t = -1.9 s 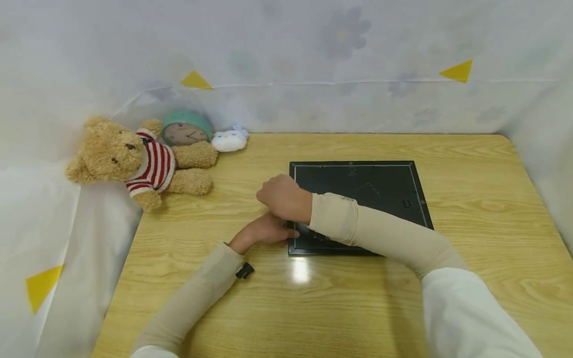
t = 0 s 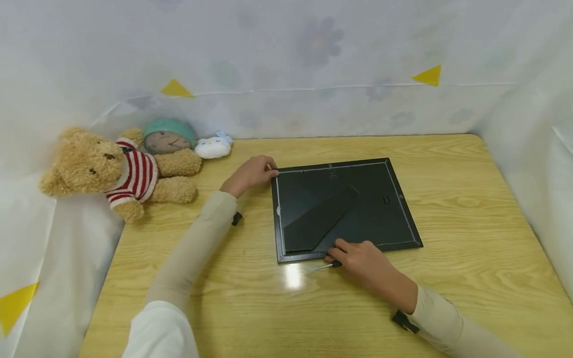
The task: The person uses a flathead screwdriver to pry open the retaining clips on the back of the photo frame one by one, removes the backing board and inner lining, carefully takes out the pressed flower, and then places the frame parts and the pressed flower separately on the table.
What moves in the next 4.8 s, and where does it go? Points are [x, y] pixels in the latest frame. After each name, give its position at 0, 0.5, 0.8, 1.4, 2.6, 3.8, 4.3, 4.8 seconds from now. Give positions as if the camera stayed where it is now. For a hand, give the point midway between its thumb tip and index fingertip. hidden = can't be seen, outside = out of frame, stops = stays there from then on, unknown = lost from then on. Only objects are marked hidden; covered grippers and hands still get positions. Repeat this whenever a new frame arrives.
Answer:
yellow-handled screwdriver: [338, 264] [365, 250] [375, 242] [381, 225] [324, 223] [319, 221] [311, 217] hidden
left hand: [281, 172] [269, 193] [265, 213] [276, 249] [297, 222] [299, 219] [300, 219] [301, 225]
right hand: [329, 256] [359, 246] [368, 239] [375, 225] [323, 226] [317, 226] [315, 223] [295, 218]

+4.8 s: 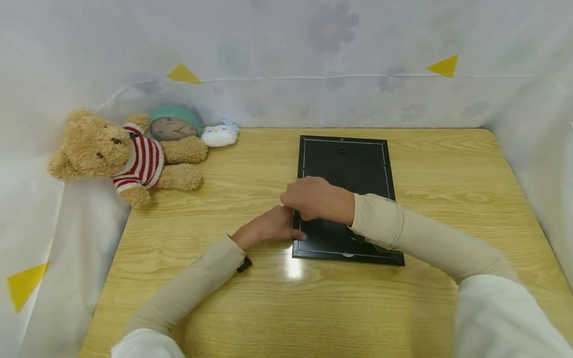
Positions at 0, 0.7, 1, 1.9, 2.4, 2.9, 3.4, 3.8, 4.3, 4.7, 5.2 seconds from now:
black photo frame: [346, 196] [346, 196] [346, 196] [346, 196] [346, 196] [346, 196] [346, 198] [345, 206] [345, 222] [347, 233] [350, 234]
yellow-handled screwdriver: hidden hidden hidden [317, 199] [365, 185] [395, 194] [395, 196] [395, 201] [396, 214] [398, 224] [361, 203]
left hand: [307, 217] [308, 228] [306, 221] [305, 210] [296, 178] [303, 150] [303, 155] [299, 165] [296, 180] [296, 189] [297, 206]
right hand: [301, 210] [274, 212] [269, 211] [313, 201] [360, 190] [391, 184] [391, 187] [390, 192] [391, 203] [394, 215] [361, 206]

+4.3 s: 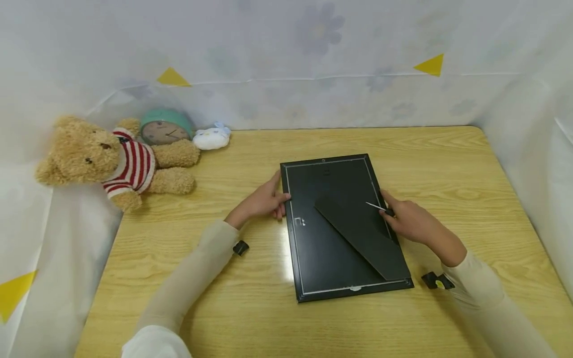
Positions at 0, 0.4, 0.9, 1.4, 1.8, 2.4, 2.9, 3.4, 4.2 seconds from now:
black photo frame: [338, 222] [340, 232] stops
yellow-handled screwdriver: [389, 212] [390, 222] [352, 202] [319, 202] [318, 203] [316, 204] [306, 201] hidden hidden
left hand: [288, 181] [289, 189] [290, 206] [290, 207] [293, 205] [293, 205] [294, 204] [298, 220] [298, 217]
right hand: [383, 202] [386, 213] [353, 205] [320, 206] [318, 207] [315, 207] [311, 206] [297, 206] [269, 200]

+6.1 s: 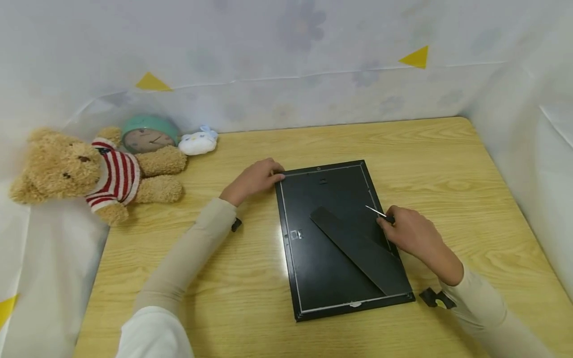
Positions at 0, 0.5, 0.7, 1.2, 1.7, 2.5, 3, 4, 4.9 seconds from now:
black photo frame: [336, 234] [334, 230] [335, 229] [338, 227] [346, 225] [349, 229] [350, 230] [359, 214] [360, 214]
yellow-handled screwdriver: [389, 219] [384, 207] [382, 202] [377, 185] [370, 172] [376, 179] [367, 181] [352, 164] [322, 218]
left hand: [287, 174] [280, 180] [277, 185] [269, 197] [273, 220] [274, 229] [275, 233] [294, 252] [295, 220]
right hand: [386, 222] [381, 214] [377, 209] [370, 197] [367, 187] [370, 187] [369, 194] [349, 172] [320, 222]

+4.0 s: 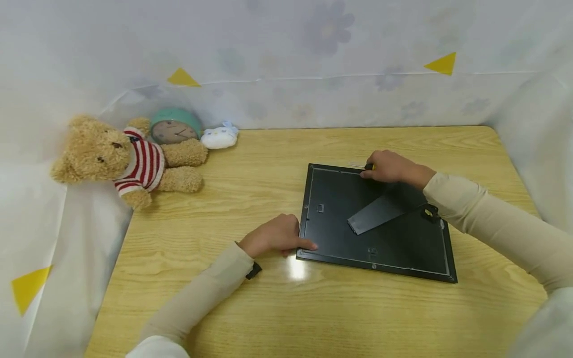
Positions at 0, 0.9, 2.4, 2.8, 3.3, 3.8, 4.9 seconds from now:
yellow-handled screwdriver: [369, 167] [336, 219] [327, 216] hidden hidden hidden hidden
left hand: [306, 250] [308, 219] [307, 220] [309, 222] [310, 234] stops
right hand: [366, 176] [334, 223] [329, 220] [321, 219] [309, 217] [302, 211] [297, 211]

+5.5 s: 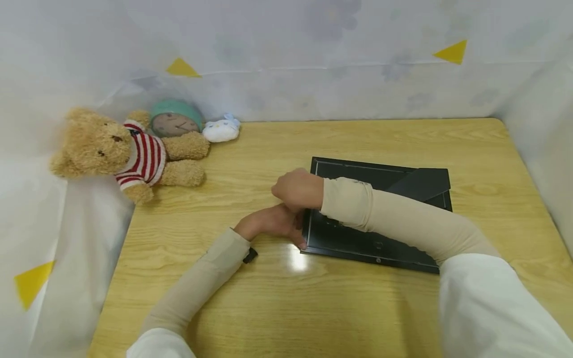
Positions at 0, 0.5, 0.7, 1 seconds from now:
yellow-handled screwdriver: hidden [322, 181] [349, 158] [411, 122]
left hand: [314, 227] [312, 214] stops
right hand: [293, 201] [323, 187] [348, 162] [401, 128]

